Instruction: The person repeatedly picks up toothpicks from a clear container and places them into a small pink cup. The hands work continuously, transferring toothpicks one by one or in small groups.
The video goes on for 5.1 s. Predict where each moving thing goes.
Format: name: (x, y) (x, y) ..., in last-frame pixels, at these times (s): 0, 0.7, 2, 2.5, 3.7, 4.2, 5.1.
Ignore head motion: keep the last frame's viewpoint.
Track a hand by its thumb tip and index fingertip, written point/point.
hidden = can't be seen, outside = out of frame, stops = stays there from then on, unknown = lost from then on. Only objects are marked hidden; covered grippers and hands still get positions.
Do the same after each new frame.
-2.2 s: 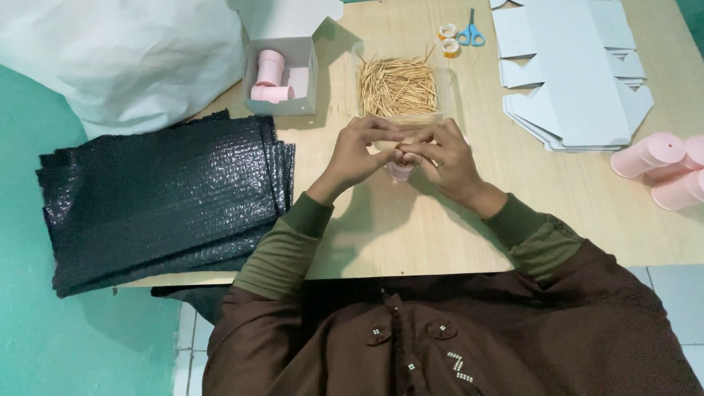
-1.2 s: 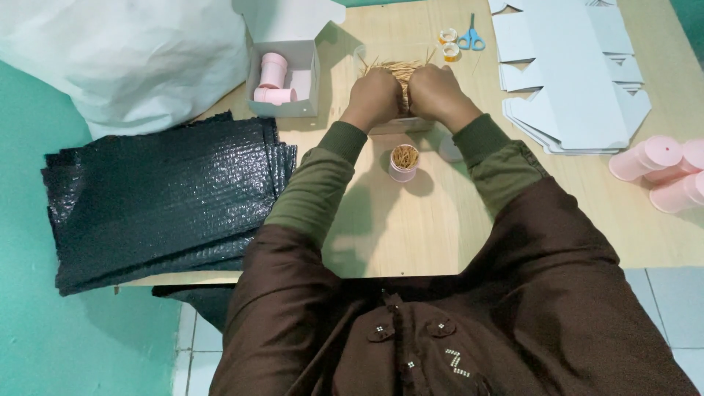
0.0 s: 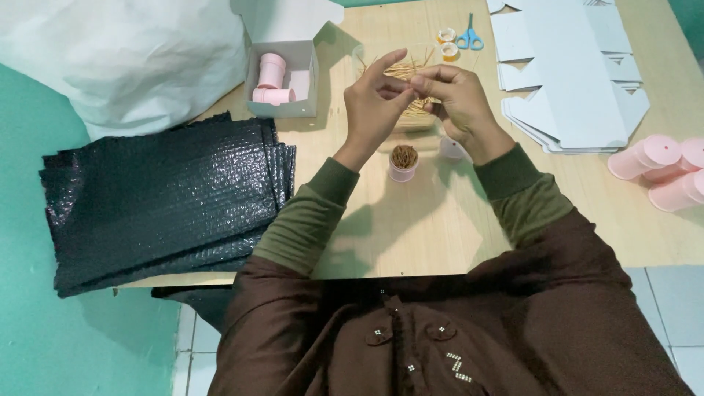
small bunch of toothpicks: (411, 85) (407, 150) (403, 159) hidden hidden hidden hidden
small bunch of toothpicks: hidden hidden hidden hidden (411, 78) (411, 134) (402, 159)
left hand: (416, 89)/(403, 52) (404, 154)/(401, 112) (404, 161)/(404, 124) (395, 102)/(387, 113) (417, 86)/(405, 50) (413, 144)/(411, 95) (403, 163)/(405, 126)
right hand: (411, 80)/(416, 80) (404, 147)/(410, 141) (405, 155)/(408, 153) (412, 110)/(409, 113) (411, 77)/(407, 51) (407, 132)/(408, 110) (405, 164)/(403, 163)

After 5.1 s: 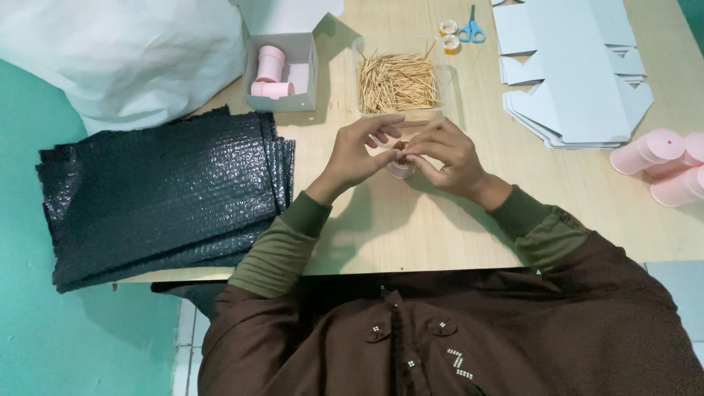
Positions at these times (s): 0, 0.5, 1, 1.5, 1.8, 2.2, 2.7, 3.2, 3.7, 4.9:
small bunch of toothpicks: hidden hidden hidden (402, 79) (406, 76) (412, 96) (410, 151) (406, 153) hidden hidden
left hand: (401, 154)/(403, 116) (392, 88)/(402, 89) (390, 86)/(390, 94) (403, 89)/(395, 49) (414, 85)/(397, 40) (422, 97)/(400, 49) (408, 154)/(412, 110) (403, 158)/(410, 114) (392, 91)/(391, 99) (413, 87)/(415, 70)
right hand: (403, 155)/(401, 153) (416, 79)/(407, 82) (420, 89)/(419, 97) (405, 77)/(409, 73) (406, 77)/(404, 71) (409, 88)/(413, 65) (409, 144)/(410, 139) (407, 150)/(413, 144) (418, 93)/(421, 95) (416, 99)/(415, 94)

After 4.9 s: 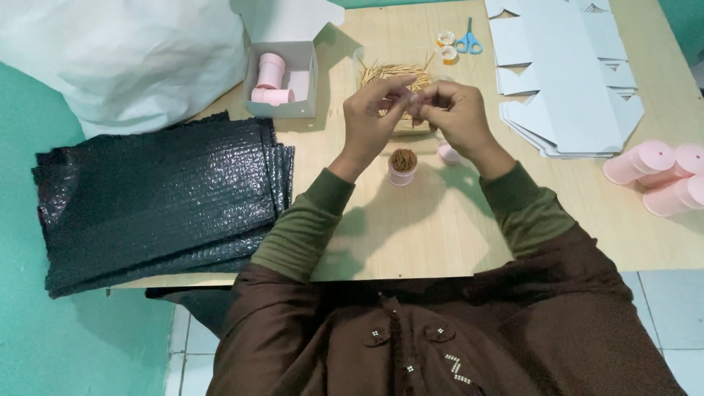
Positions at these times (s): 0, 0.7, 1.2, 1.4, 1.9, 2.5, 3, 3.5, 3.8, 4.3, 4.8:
small bunch of toothpicks: (414, 101) (411, 164) (406, 164) (406, 163) hidden hidden hidden hidden hidden hidden hidden
small bunch of toothpicks: hidden hidden hidden hidden hidden hidden hidden hidden (400, 92) (399, 81) (404, 69)
left hand: (412, 96)/(413, 79) (410, 163)/(410, 159) (403, 164)/(408, 161) (406, 158)/(407, 143) (399, 110)/(403, 105) (395, 110)/(392, 106) (393, 103)/(393, 102) (395, 114)/(394, 109) (391, 93)/(397, 98) (396, 79)/(392, 62) (402, 67)/(398, 49)
right hand: (415, 108)/(413, 103) (409, 164)/(406, 158) (409, 165)/(409, 158) (412, 157)/(413, 152) (411, 110)/(415, 105) (414, 112)/(415, 108) (412, 113)/(413, 112) (412, 115)/(412, 110) (406, 100)/(409, 102) (399, 91)/(399, 87) (403, 71)/(405, 74)

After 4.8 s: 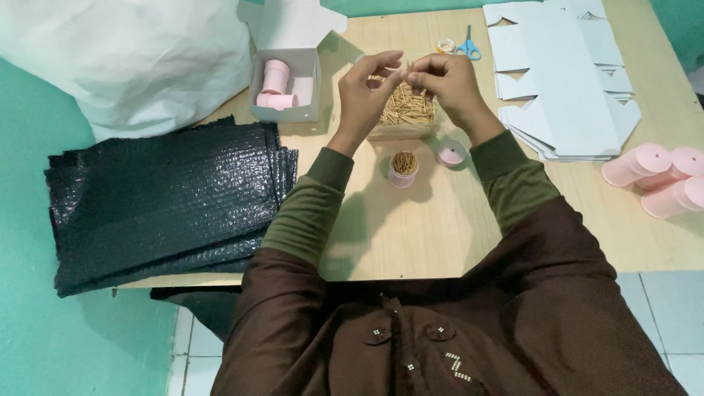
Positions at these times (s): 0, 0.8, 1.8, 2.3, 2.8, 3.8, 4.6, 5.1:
small bunch of toothpicks: (406, 74) (407, 161) hidden hidden hidden hidden hidden hidden
small bunch of toothpicks: hidden hidden hidden hidden hidden (404, 74) (414, 138) (405, 159)
left hand: (404, 72)/(400, 55) (411, 156)/(412, 151) (404, 114)/(405, 108) (391, 104)/(393, 101) (390, 106)/(391, 100) (404, 72)/(404, 59) (414, 135)/(415, 127) (402, 159)/(403, 155)
right hand: (405, 76)/(407, 79) (413, 165)/(409, 155) (410, 110)/(413, 101) (407, 100)/(412, 95) (412, 101)/(413, 100) (400, 74)/(403, 78) (409, 140)/(412, 134) (410, 157)/(404, 155)

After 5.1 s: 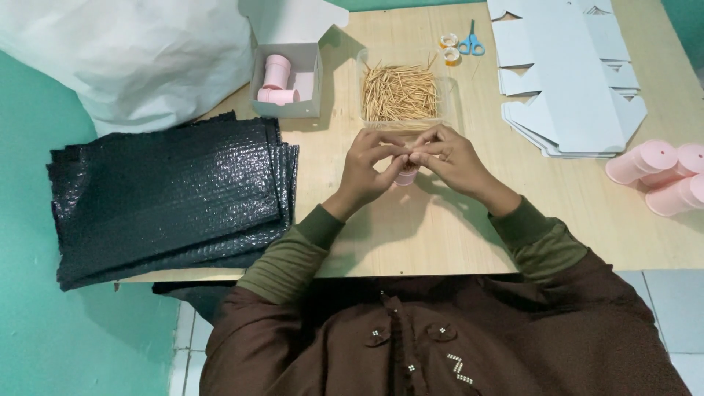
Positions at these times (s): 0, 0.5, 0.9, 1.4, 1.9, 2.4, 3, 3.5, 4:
small bunch of toothpicks: hidden hidden hidden hidden (403, 94) (404, 90) (406, 67) (408, 140) (407, 153)
left hand: (407, 157)/(407, 153) (401, 145)/(404, 139) (400, 109)/(402, 99) (395, 94)/(394, 99) (394, 90)/(397, 96) (397, 74)/(398, 64) (400, 62)/(408, 50) (409, 136)/(412, 127) (405, 152)/(405, 152)
right hand: (414, 155)/(408, 153) (408, 151)/(412, 142) (404, 121)/(407, 111) (419, 94)/(418, 100) (411, 94)/(416, 101) (406, 92)/(407, 93) (405, 69)/(403, 72) (407, 143)/(408, 137) (413, 149)/(411, 144)

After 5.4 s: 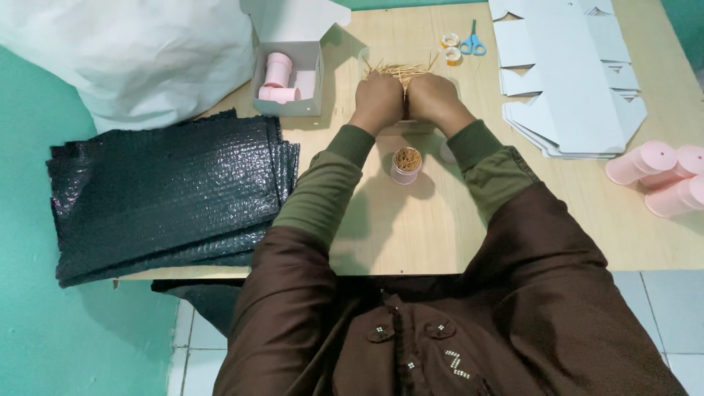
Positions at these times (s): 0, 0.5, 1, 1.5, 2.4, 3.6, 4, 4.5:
small bunch of toothpicks: hidden (404, 99) (413, 82) (418, 113) (417, 160) hidden hidden hidden
left hand: (393, 98)/(394, 102) (394, 98)/(403, 91) (421, 92)/(402, 55) (421, 118)/(402, 65) (416, 165)/(388, 102) (395, 97)/(395, 101) (390, 95)/(396, 103) (386, 78)/(380, 76)
right hand: (415, 108)/(420, 109) (410, 102)/(413, 106) (406, 72)/(410, 76) (416, 109)/(421, 111) (415, 154)/(415, 145) (421, 97)/(420, 102) (421, 95)/(422, 105) (414, 79)/(418, 88)

